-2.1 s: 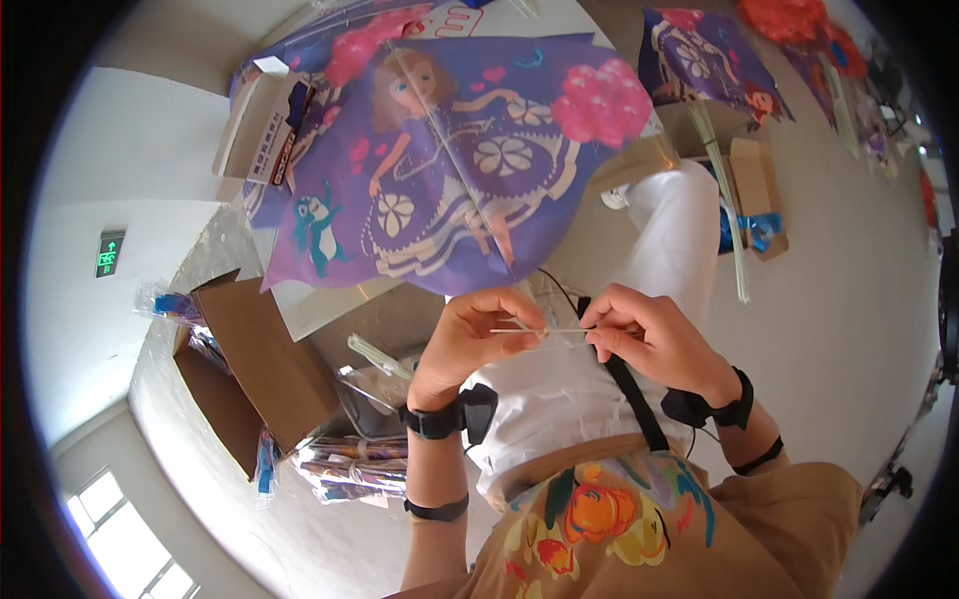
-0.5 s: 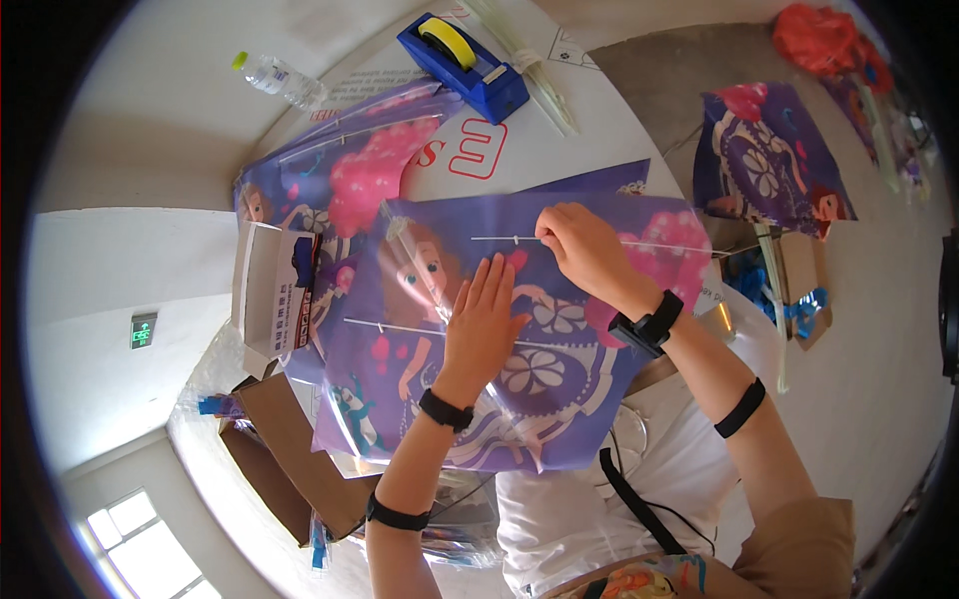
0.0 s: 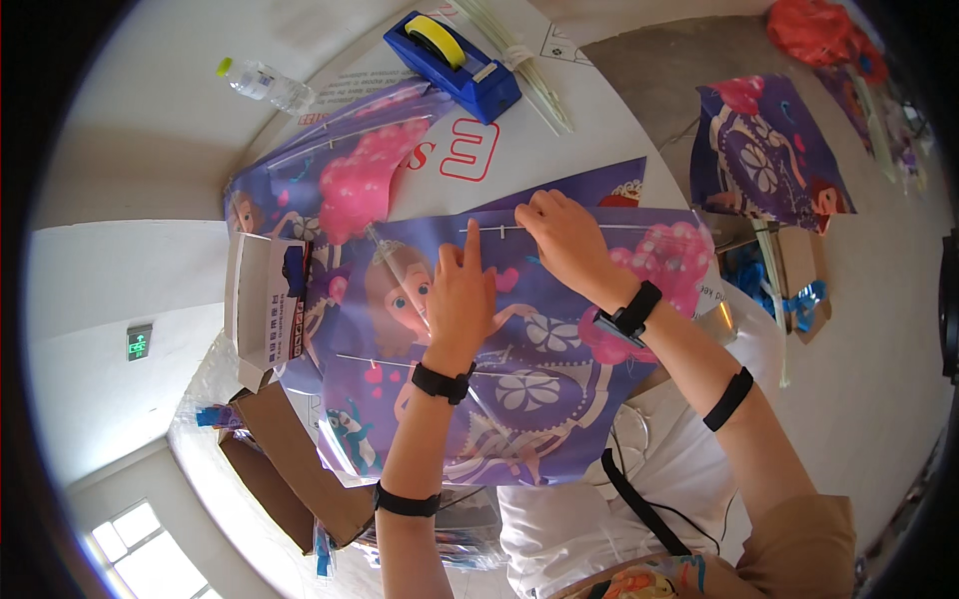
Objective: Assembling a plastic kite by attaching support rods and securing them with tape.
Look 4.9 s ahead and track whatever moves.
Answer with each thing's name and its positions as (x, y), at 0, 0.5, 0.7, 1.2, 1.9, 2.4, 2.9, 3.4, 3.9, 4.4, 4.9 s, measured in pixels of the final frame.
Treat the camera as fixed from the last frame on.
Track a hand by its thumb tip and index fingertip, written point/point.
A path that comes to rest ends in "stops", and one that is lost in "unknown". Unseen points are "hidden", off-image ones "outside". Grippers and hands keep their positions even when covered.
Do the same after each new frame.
thin white support rod with connector: (596, 226) (596, 225) (592, 229) (599, 226) (597, 220) (597, 224) (599, 220) (597, 218) (584, 218) (568, 220) (569, 223)
left hand: (488, 274)/(474, 227) (489, 268)/(476, 228) (489, 268)/(480, 226) (488, 265)/(480, 224) (485, 265)/(478, 224) (483, 266)/(478, 223) (480, 267)/(477, 222) (476, 273)/(457, 223) (488, 299)/(448, 254) (454, 294)/(436, 248) (455, 298)/(455, 244)
right hand: (540, 234)/(530, 222) (506, 239)/(509, 228) (509, 235)/(513, 224) (512, 231)/(518, 220) (601, 232)/(605, 218) (603, 230)/(609, 223) (606, 229)/(609, 218) (622, 250)/(617, 225) (593, 308)/(600, 255) (613, 235)/(608, 221) (625, 220)/(616, 214)

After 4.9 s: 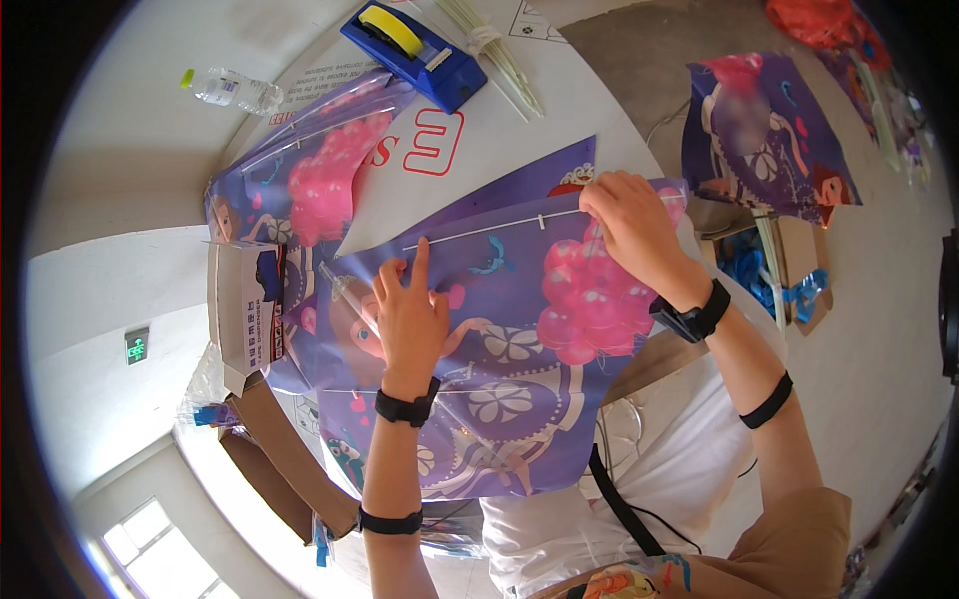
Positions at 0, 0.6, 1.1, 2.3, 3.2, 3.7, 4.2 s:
thin white support rod with connector: (544, 216) (548, 213) (545, 213) (548, 210) (528, 226) (507, 233) (487, 234)
left hand: (427, 297)/(423, 242) (432, 297)/(428, 243) (435, 298)/(427, 241) (437, 295)/(430, 237) (422, 321)/(409, 268) (401, 346)/(382, 312) (413, 328)/(396, 295)
right hand: (605, 212)/(594, 206) (610, 214)/(599, 201) (612, 210)/(599, 201) (616, 208)/(599, 197) (574, 219)/(569, 203) (550, 224)/(552, 215) (533, 219)/(529, 212)

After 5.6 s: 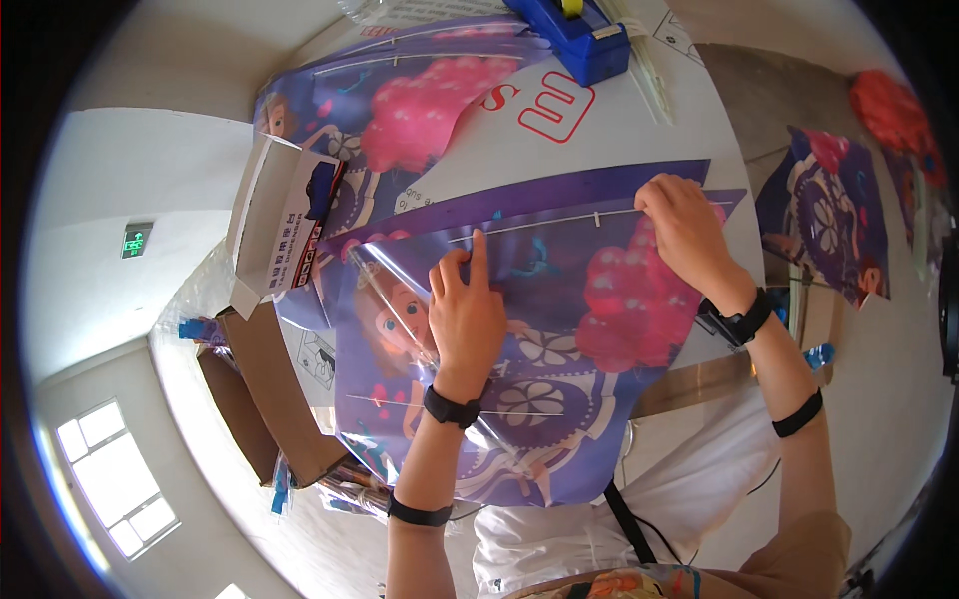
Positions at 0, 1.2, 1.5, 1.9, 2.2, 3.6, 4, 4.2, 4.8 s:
purple princess kite sheet: (498, 352) (515, 342) stops
left hand: (481, 291)/(479, 237) (493, 272)/(479, 233) (494, 272)/(478, 234) (493, 273)/(478, 235) (493, 273)/(477, 235) (495, 272)/(481, 233) (493, 273)/(477, 232) (490, 272)/(474, 232) (495, 279)/(474, 230)
right hand: (660, 213)/(650, 207) (659, 213)/(647, 208) (653, 215)/(647, 209) (653, 221)/(647, 214) (646, 217)/(640, 207) (595, 227)/(599, 221) (613, 216)/(608, 207) (625, 212)/(617, 207) (629, 211)/(620, 207)

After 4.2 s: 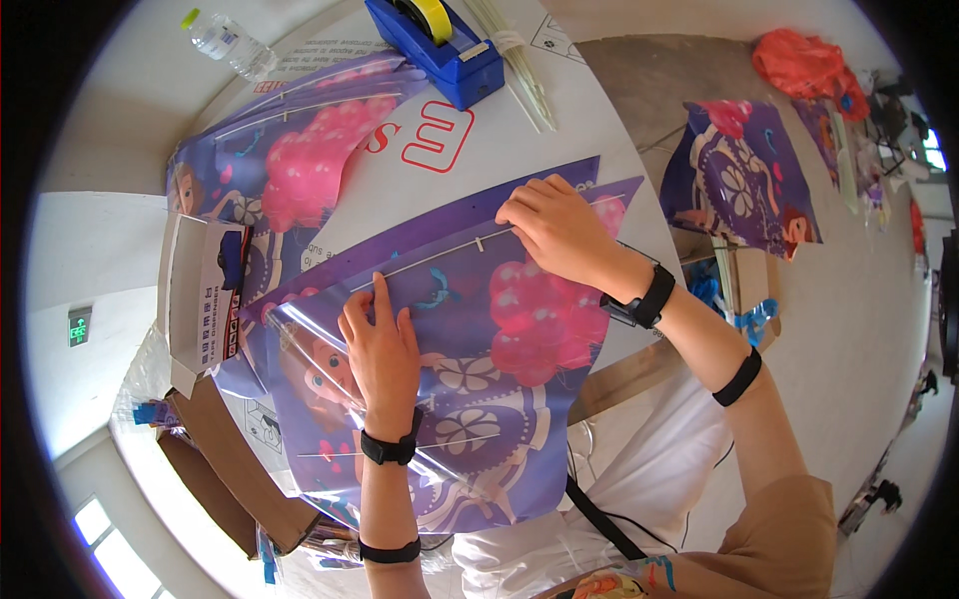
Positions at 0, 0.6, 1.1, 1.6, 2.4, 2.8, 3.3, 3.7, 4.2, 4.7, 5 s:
thin white support rod with connector: (481, 238) (483, 236) (455, 187) stops
long strip of clear tape: hidden hidden hidden hidden (471, 30) (574, 155) (584, 210) (588, 214) (494, 253) (449, 180) (451, 175)
left hand: (401, 313)/(379, 276) (408, 318)/(378, 275) (454, 393)/(431, 335) (439, 193)/(453, 180) (468, 148)/(483, 137) (471, 120)/(485, 111) (475, 64)/(485, 76) (486, 82)/(478, 92) (225, 233)/(225, 206) (272, 281)/(270, 272) (291, 256)/(290, 257)
right hand: (522, 227)/(512, 224) (526, 225)/(515, 223) (529, 214)/(521, 197) (457, 34)/(473, 48) (476, 26)/(482, 49) (670, 272)/(660, 280) (666, 370)/(664, 373) (674, 359)/(673, 363) (717, 315)/(719, 314) (648, 176)/(649, 158) (619, 119)/(621, 125)

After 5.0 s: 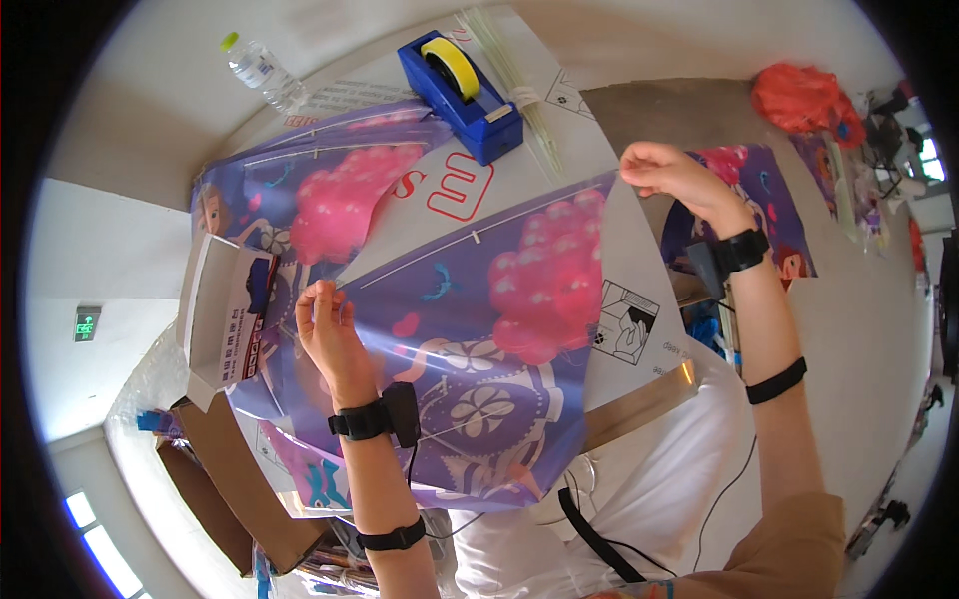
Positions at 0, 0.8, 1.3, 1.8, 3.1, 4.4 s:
left hand: (322, 285)/(321, 285) (344, 280)/(346, 281) (350, 279)/(352, 284) (352, 285)/(353, 290) stops
right hand: (624, 173)/(626, 177) (612, 176)/(621, 167) (613, 175)/(623, 168) (611, 176)/(620, 168) (603, 177)/(616, 166) (600, 173)/(618, 162)

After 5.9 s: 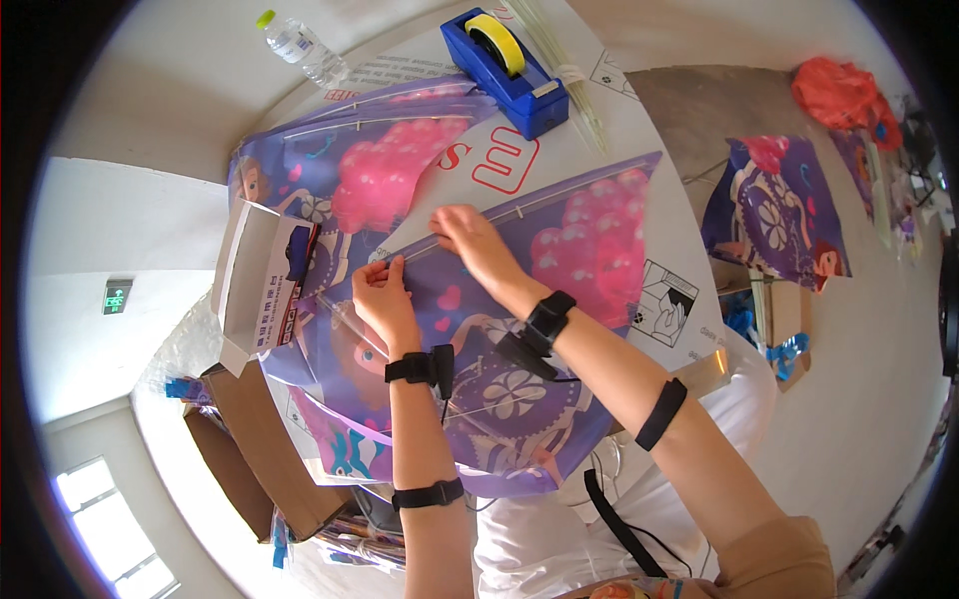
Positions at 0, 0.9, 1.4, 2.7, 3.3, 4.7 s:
left hand: (400, 256)/(387, 264) (528, 259)/(500, 212) (457, 286)/(400, 254) (467, 304)/(428, 258) (503, 377)/(471, 334) (537, 274)/(484, 236)
right hand: (430, 215)/(428, 214) (564, 174)/(551, 167) (666, 146)/(656, 140) (604, 228)/(609, 179) (519, 233)/(520, 193) (562, 133)/(560, 138)

